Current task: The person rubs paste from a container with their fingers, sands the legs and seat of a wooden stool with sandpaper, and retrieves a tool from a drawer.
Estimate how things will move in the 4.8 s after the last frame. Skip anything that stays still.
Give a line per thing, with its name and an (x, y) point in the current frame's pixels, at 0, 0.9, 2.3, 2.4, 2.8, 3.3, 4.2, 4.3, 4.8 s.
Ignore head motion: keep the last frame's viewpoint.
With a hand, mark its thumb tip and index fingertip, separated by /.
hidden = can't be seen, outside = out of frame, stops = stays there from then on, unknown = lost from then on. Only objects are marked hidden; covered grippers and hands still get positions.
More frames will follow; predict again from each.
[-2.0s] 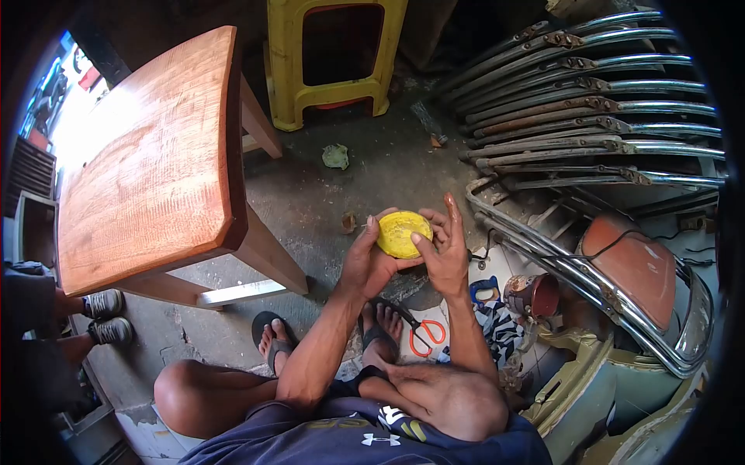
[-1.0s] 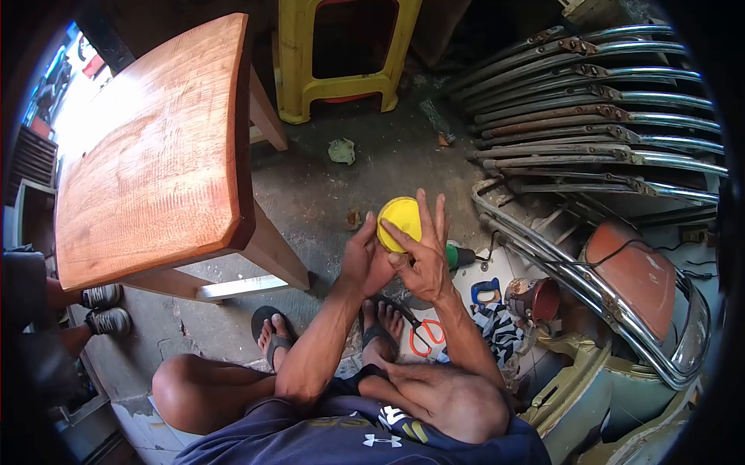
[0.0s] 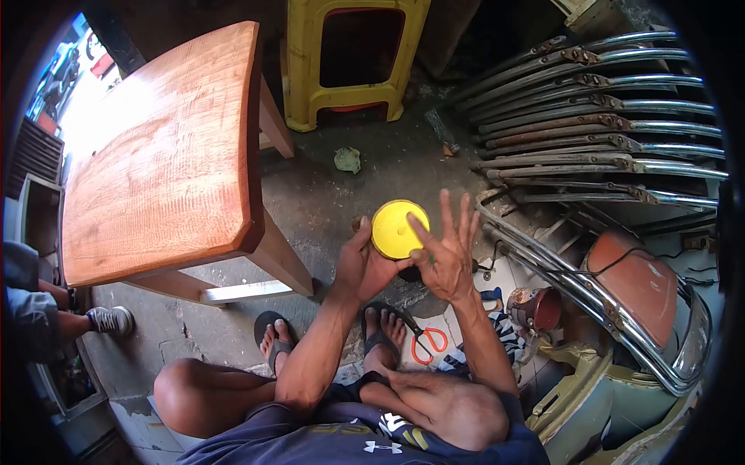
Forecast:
round yellow plastic lid: (399, 229) (388, 224) (388, 231) (360, 220) (324, 224) (331, 223) (350, 219) (353, 217) (340, 216)
left hand: (365, 216)/(401, 208) (355, 214)/(388, 204) (360, 223)/(389, 215) (331, 215)/(355, 201) (304, 224)/(319, 209) (305, 223)/(324, 207) (317, 216)/(346, 201) (320, 215)/(349, 200) (308, 215)/(335, 199)
right hand: (408, 252)/(408, 218) (404, 272)/(403, 238) (384, 277)/(377, 249) (428, 228)/(436, 202) (361, 240)/(356, 228) (364, 239)/(366, 235) (396, 238)/(389, 211) (396, 249)/(375, 224) (392, 248)/(367, 237)

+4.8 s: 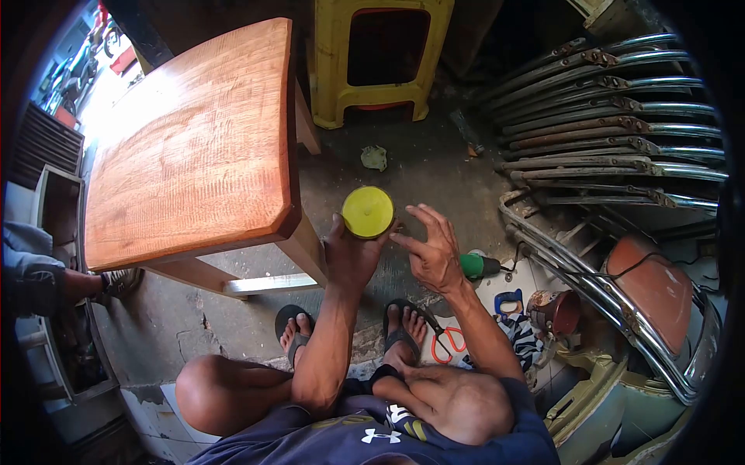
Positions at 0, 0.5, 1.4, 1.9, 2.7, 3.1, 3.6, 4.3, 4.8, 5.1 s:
round yellow plastic lid: (368, 212) (356, 226) (377, 218) (381, 218) (385, 212) (386, 212) (388, 214) (401, 217) (406, 226) (401, 221)
left hand: (336, 209)/(364, 194) (349, 230)/(352, 219) (349, 217)/(373, 201) (352, 215)/(378, 197) (353, 210)/(380, 194) (354, 211)/(382, 194) (359, 213)/(387, 197) (371, 215)/(397, 199) (377, 219)/(406, 205) (371, 217)/(400, 202)
right hand: (419, 245)/(394, 232) (395, 231)/(386, 220) (400, 224)/(390, 199) (406, 230)/(396, 207) (395, 245)/(382, 226) (403, 257)/(389, 238) (414, 252)/(404, 233) (418, 236)/(412, 215) (425, 225)/(415, 208) (413, 253)/(402, 236)

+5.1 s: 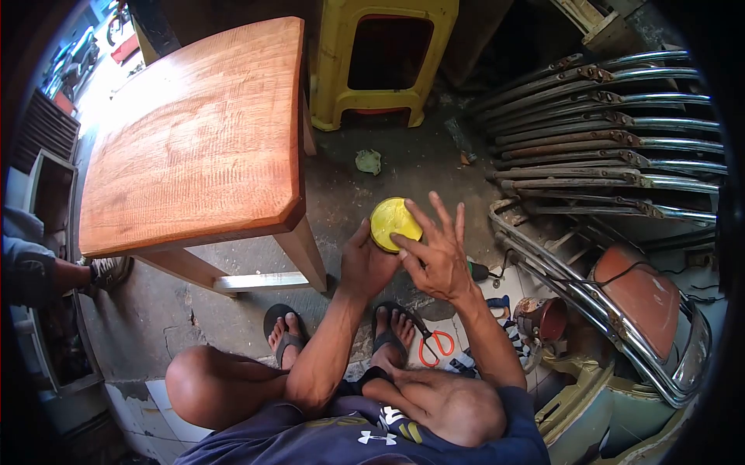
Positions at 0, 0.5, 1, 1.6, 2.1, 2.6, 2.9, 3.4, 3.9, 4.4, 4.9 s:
round yellow plastic lid: (396, 223) (396, 225) (351, 224) (351, 227) (365, 218) (377, 218) (383, 216) (404, 220) (411, 222) (399, 223) (402, 227)
left hand: (367, 218)/(395, 204) (368, 219)/(397, 207) (350, 223)/(354, 210) (371, 238)/(348, 218) (338, 216)/(357, 201) (348, 214)/(377, 202) (350, 212)/(379, 198) (373, 213)/(403, 201) (379, 214)/(410, 205) (369, 216)/(400, 204) (372, 216)/(403, 206)
right hand: (407, 254)/(396, 237) (409, 257)/(400, 238) (410, 220)/(409, 204) (385, 239)/(378, 227) (436, 227)/(425, 212) (413, 253)/(392, 233) (409, 255)/(388, 234) (419, 248)/(400, 231) (408, 254)/(393, 235) (420, 261)/(398, 241) (449, 227)/(422, 207)

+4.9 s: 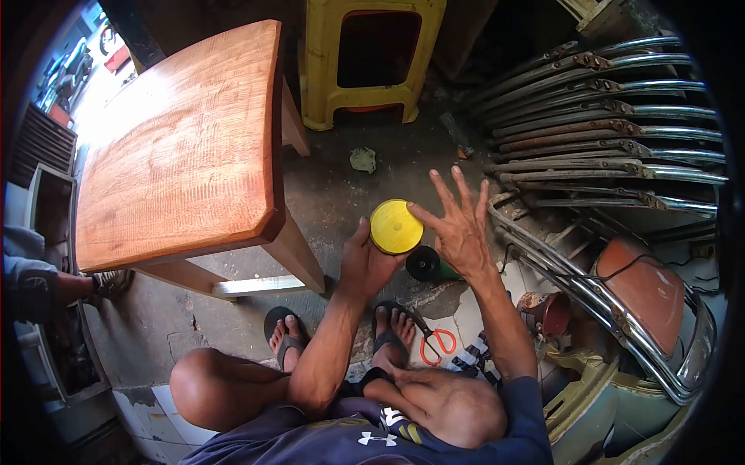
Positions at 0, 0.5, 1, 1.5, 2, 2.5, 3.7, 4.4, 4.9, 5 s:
round yellow plastic lid: (396, 227) (389, 218) (397, 226) (397, 225) (390, 218) (389, 218) (396, 207) (413, 217) (438, 218) (439, 217)
left hand: (365, 217)/(396, 206) (358, 215)/(386, 202) (364, 218)/(394, 205) (364, 218)/(394, 205) (356, 214)/(389, 202) (356, 215)/(389, 201) (363, 207)/(391, 189) (379, 213)/(409, 198) (404, 212)/(433, 200) (405, 211)/(437, 199)
right hand: (444, 226)/(415, 206) (436, 247)/(412, 226) (423, 229)/(404, 207) (429, 225)/(416, 200) (405, 256)/(373, 236) (419, 252)/(393, 226) (411, 256)/(389, 241) (438, 271)/(423, 238) (452, 264)/(439, 248) (459, 278)/(446, 257)

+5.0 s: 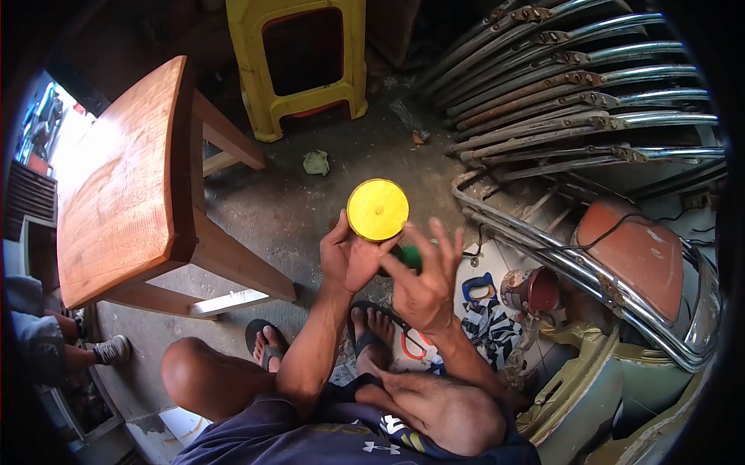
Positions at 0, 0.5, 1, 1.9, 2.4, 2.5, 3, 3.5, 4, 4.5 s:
round yellow plastic lid: (377, 209) (373, 211) (361, 210) (355, 222) (300, 216) (294, 219) (295, 231) (299, 230) (324, 217) (329, 218)
left hand: (341, 209)/(373, 191) (337, 208)/(371, 193) (326, 212)/(355, 194) (324, 227)/(349, 211) (276, 225)/(291, 205) (271, 228)/(284, 207) (266, 242)/(283, 221) (273, 239)/(289, 218) (293, 223)/(318, 202) (304, 224)/(325, 203)
right hand: (405, 270)/(384, 251) (423, 254)/(405, 230) (407, 252)/(386, 231) (355, 251)/(338, 238) (383, 228)/(364, 209) (372, 228)/(354, 214) (339, 225)/(338, 223) (353, 232)/(336, 226) (342, 239)/(314, 229) (337, 239)/(314, 233)

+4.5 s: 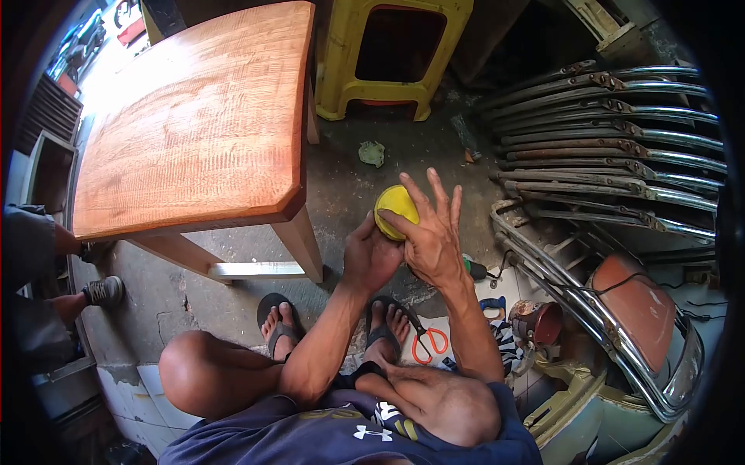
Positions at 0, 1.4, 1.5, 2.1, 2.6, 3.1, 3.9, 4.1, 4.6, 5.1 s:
round yellow plastic lid: (398, 212) (398, 212) (398, 212) (401, 212) (398, 212) (395, 208) (405, 208) (375, 198) (358, 200) (368, 206)
left hand: (373, 211)/(398, 196) (370, 208)/(397, 196) (371, 209)/(396, 196) (373, 210)/(398, 198) (370, 210)/(397, 196) (363, 209)/(388, 196) (376, 206)/(398, 195) (350, 200)/(367, 187) (329, 208)/(348, 192) (338, 208)/(358, 193)
right hand: (406, 234)/(385, 223) (408, 242)/(385, 224) (407, 235)/(386, 211) (409, 236)/(388, 220) (427, 219)/(410, 196) (466, 258)/(458, 228) (444, 248)/(432, 223) (435, 253)/(422, 232) (380, 230)/(376, 227) (421, 229)/(410, 220)

